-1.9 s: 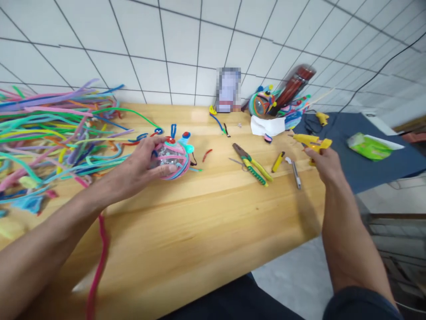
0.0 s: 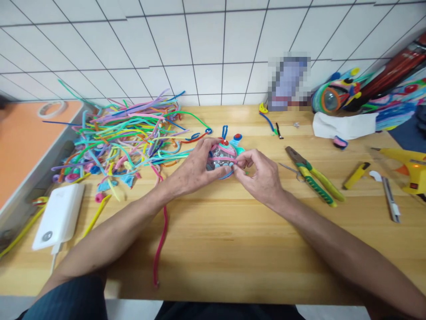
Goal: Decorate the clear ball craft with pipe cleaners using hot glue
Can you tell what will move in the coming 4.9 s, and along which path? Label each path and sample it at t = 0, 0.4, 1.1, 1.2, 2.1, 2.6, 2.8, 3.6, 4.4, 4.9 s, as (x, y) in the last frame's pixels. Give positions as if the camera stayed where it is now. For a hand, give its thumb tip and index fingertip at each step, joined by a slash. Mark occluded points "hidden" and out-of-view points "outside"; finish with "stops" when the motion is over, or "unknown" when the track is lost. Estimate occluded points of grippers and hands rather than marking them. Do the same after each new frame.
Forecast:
right hand: (238, 165)/(237, 163) (237, 164)/(232, 167) (238, 164)/(229, 167) (240, 163)/(231, 165) (236, 166)/(229, 169) (236, 166)/(231, 171) (236, 166)/(230, 171) (235, 164)/(237, 165) (231, 164)/(239, 160) (251, 145)/(259, 147)

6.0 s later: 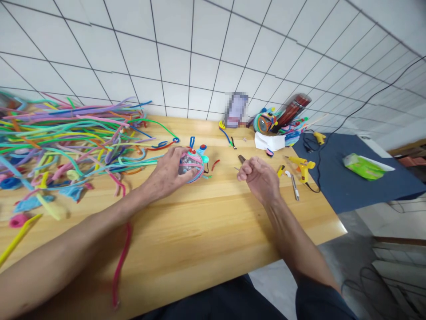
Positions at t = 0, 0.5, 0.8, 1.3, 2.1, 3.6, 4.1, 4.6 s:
right hand: (252, 160)/(253, 168) (256, 162)/(255, 167) (260, 161)/(259, 171) (259, 168)/(259, 166) (254, 165)/(257, 164) (196, 166)/(202, 164) stops

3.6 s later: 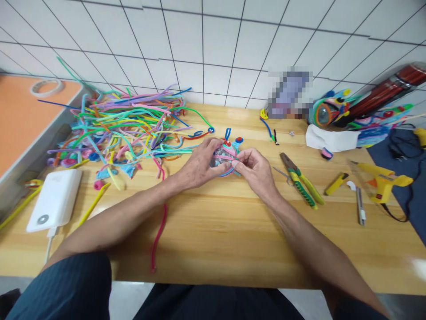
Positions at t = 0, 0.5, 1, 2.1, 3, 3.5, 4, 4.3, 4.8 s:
left hand: (229, 164)/(227, 145) (229, 165)/(229, 145) (229, 164)/(228, 145) (228, 168)/(230, 141) (228, 168)/(235, 144) (227, 165)/(236, 147) (229, 165)/(233, 148) stops
right hand: (230, 162)/(237, 160) (229, 161)/(237, 159) (229, 161)/(237, 158) (242, 158)/(247, 155) (233, 168)/(233, 164) (233, 169)/(231, 165) (231, 170)/(231, 163) (229, 170)/(231, 164) (235, 168)/(236, 164)

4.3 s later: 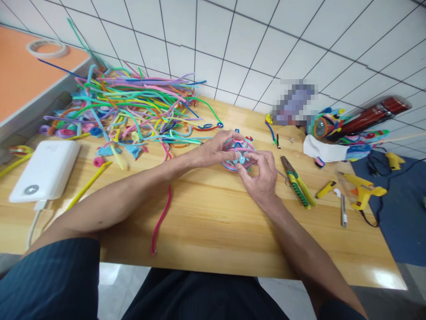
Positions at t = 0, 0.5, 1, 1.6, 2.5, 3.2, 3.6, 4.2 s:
left hand: (242, 157)/(243, 143) (244, 158)/(244, 144) (242, 159)/(244, 145) (240, 156)/(243, 145) (237, 152)/(238, 143) (235, 156)/(248, 153) (237, 161)/(245, 162) (236, 157)/(243, 158)
right hand: (239, 163)/(242, 157) (245, 162)/(247, 157) (245, 164)/(245, 159) (245, 164)/(245, 158) (302, 153)/(306, 149) (251, 186)/(252, 187) (251, 184)/(254, 188) (261, 184)/(263, 183)

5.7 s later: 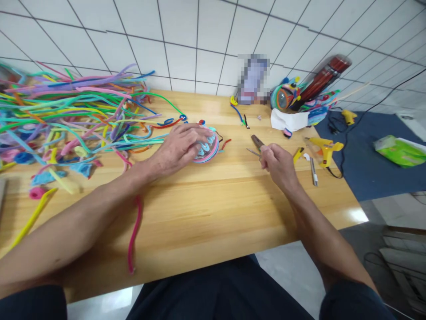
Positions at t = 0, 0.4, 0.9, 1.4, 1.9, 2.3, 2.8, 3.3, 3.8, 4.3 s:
yellow hot glue gun: (327, 148) (327, 148) (331, 140) (335, 133) (250, 138) (245, 141) stops
right hand: (259, 147)/(263, 159) (274, 165)/(282, 159) unknown

